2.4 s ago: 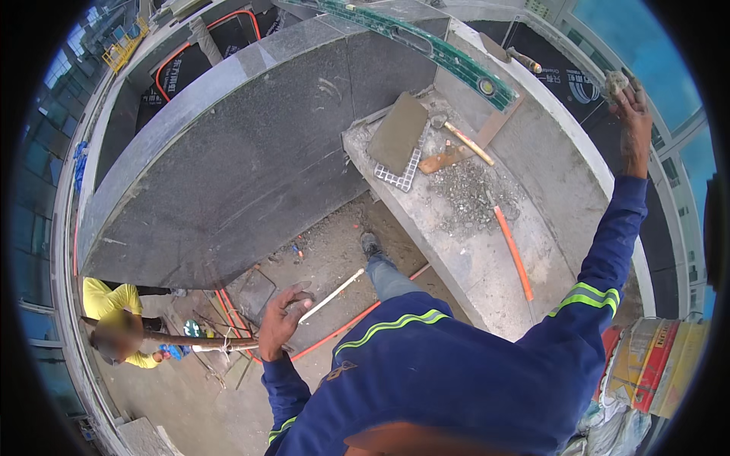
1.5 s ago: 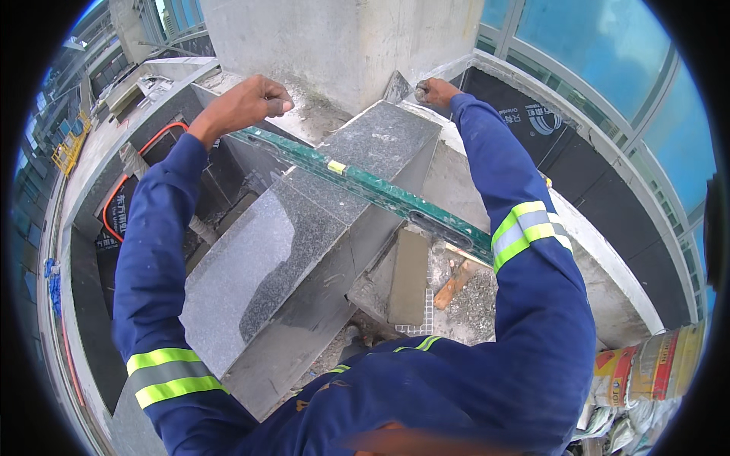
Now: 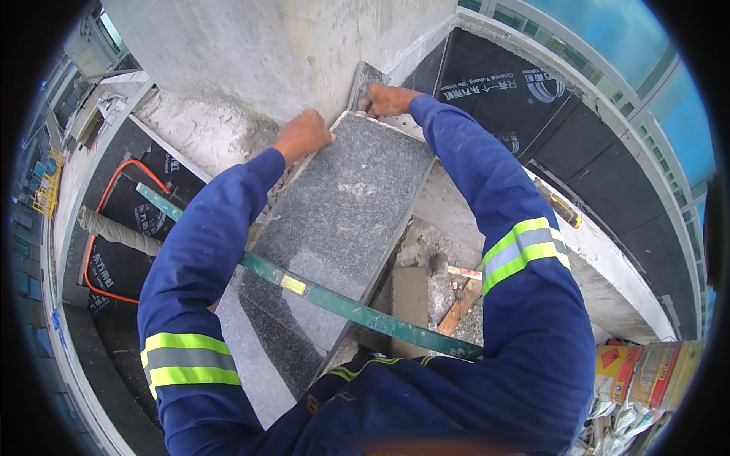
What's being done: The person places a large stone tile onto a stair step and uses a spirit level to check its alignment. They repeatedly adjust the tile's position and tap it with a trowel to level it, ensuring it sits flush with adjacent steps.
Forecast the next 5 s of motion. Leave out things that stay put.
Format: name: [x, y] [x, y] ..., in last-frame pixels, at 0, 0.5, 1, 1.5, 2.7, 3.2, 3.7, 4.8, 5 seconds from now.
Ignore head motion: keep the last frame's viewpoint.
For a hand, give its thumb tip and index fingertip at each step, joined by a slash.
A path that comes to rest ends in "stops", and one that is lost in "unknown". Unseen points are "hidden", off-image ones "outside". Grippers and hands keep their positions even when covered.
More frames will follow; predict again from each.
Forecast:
small stone chunk: [365, 104] [365, 106] [360, 104] [363, 105] [372, 92] [401, 91] [474, 94] [329, 370] [316, 392]
left hand: [332, 138]/[318, 135] [333, 140]/[317, 139] [332, 138]/[315, 138] [335, 140]/[317, 141] [321, 140]/[307, 142] [231, 166]/[219, 163] [311, 386]/[317, 321] [283, 362]/[270, 296] [284, 366]/[269, 300]
right hand: [370, 119]/[360, 119] [372, 118]/[361, 118] [373, 114]/[368, 112] [374, 110]/[371, 109] [382, 103]/[371, 95] [404, 49]/[409, 41] [457, 114]/[474, 104] [310, 368]/[300, 329] [308, 385]/[298, 337]

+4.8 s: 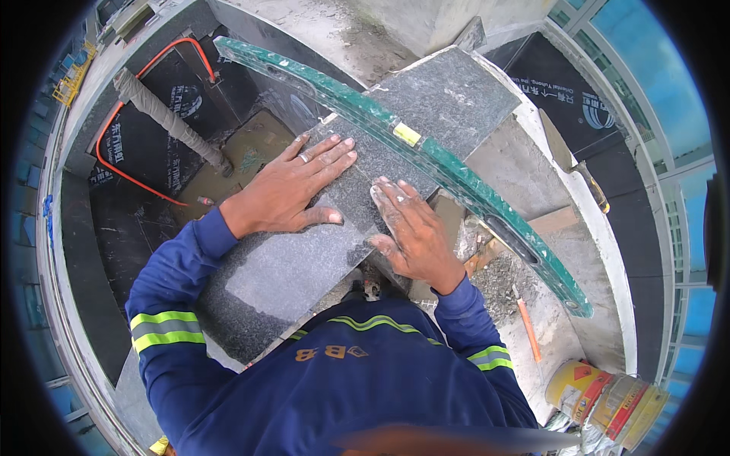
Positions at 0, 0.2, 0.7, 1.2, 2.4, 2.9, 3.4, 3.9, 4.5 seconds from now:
small stone chunk: [408, 234] [373, 265] [401, 249] [381, 244] [420, 283] [445, 279] [437, 281] [414, 270] [417, 263]
right hand: [369, 241]/[376, 192] [366, 255]/[371, 201] [380, 263]/[379, 214] [360, 251]/[366, 211] [397, 275]/[411, 263] [432, 267]/[439, 264] [425, 270]/[437, 277] [406, 267]/[417, 271] [406, 258]/[418, 264]

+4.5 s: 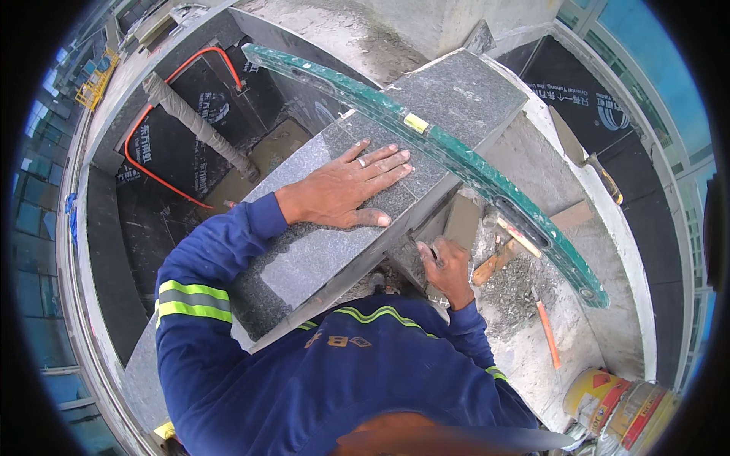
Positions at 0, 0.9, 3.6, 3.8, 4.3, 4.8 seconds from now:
green spirit level: [414, 127] [414, 127] [414, 127] [414, 127] [351, 185] [352, 172]
small stone chunk: [432, 252] [499, 273] [506, 220] [518, 198] [510, 171] [496, 133]
left hand: [388, 229]/[405, 166] [332, 236]/[332, 171] [320, 365]/[323, 364] [335, 354]/[334, 353] [330, 336]/[330, 335] [330, 337]/[330, 336]
right hand: [421, 246]/[434, 252] [483, 245]/[488, 245] [494, 218]/[497, 221] [515, 188]/[517, 196] [374, 186]/[381, 148] [372, 171]/[380, 141]

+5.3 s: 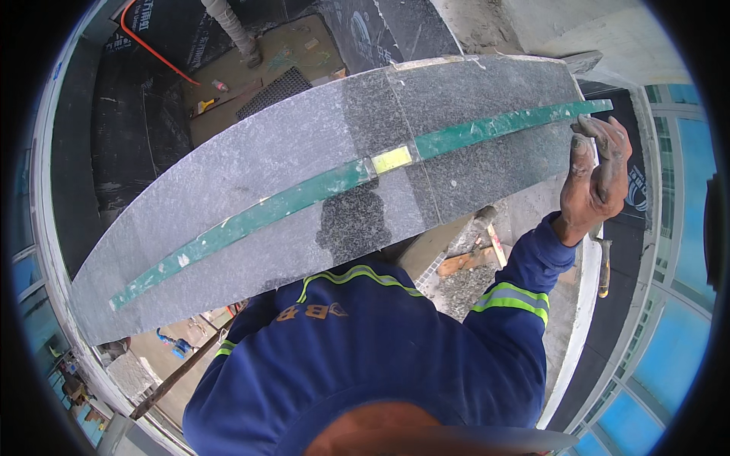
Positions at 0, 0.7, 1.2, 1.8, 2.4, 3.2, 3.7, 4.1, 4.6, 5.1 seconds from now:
green spirit level: [391, 160] [391, 160] [299, 201] [368, 179] [369, 179] [369, 179] [369, 179] [369, 179] [369, 179] [367, 97]
small stone chunk: [584, 146] [562, 145] hidden hidden [608, 192] [586, 191] [578, 199] [582, 187] [539, 232] [510, 278]
left hand: [288, 278]/[289, 276] [292, 281]/[292, 278] [282, 259]/[283, 257] [280, 250]/[282, 247] [278, 248]/[280, 245] [286, 273]/[293, 269] [189, 363]/[173, 324] [215, 301]/[209, 282] [211, 260]/[178, 229] [262, 189]/[231, 162]
right hand: [563, 136]/[577, 119] [537, 138]/[555, 124] [368, 189]/[380, 160] [433, 173]/[441, 139] [611, 189]/[604, 180] [591, 182]/[581, 181] [598, 191]/[584, 196] [589, 189]/[586, 183] [540, 228]/[545, 223] [509, 277]/[509, 276]

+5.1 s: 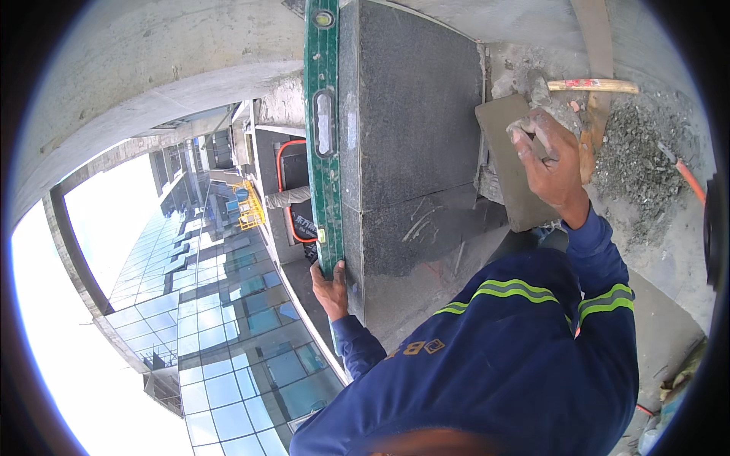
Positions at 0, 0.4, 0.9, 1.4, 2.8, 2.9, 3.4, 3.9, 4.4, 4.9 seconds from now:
green spirit level: [326, 199] [328, 195] [352, 109] stops
large gray granite tile: [344, 103] [344, 103] [344, 103] [344, 103] [343, 84] [344, 84] [350, 81] [350, 83] [344, 82] [342, 83]
small stone chunk: [524, 132] [527, 135] [461, 3] outside hidden hidden hidden hidden hidden hidden
left hand: [341, 262]/[325, 262] [342, 261]/[329, 266] [274, 207]/[278, 205] [312, 10]/[317, 6] [349, 8]/[354, 0] [350, 6]/outside [349, 3]/outside [348, 7]/outside [343, 2]/outside [344, 9]/outside
right hand: [516, 135]/[522, 131] [519, 137]/[527, 135] [446, 8]/[447, 10] outside [342, 11]/[335, 14] [345, 11]/[335, 14] outside outside outside outside/[362, 1]

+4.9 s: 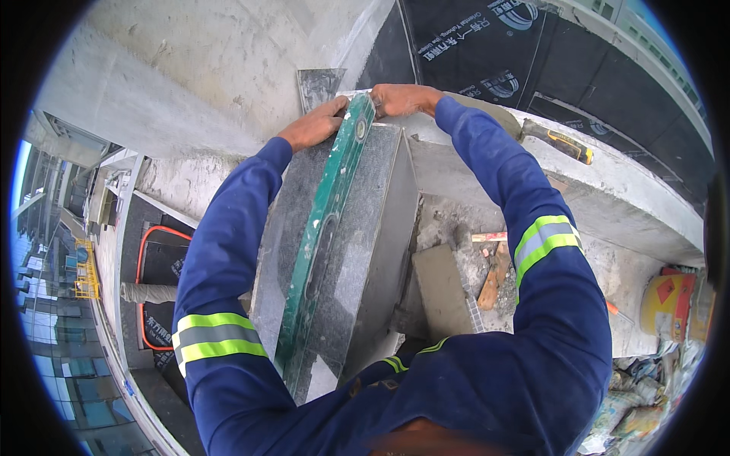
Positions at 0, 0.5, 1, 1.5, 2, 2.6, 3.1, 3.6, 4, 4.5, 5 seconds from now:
right hand: [375, 121]/[362, 120] [372, 119]/[358, 121] [377, 124]/[361, 120] [377, 121]/[366, 122] [378, 121]/[363, 122] [371, 112]/[369, 115] [374, 111]/[366, 114] [372, 111]/[366, 113] [366, 108]/[366, 111] [368, 111]/[364, 114] [359, 117]/[364, 110]

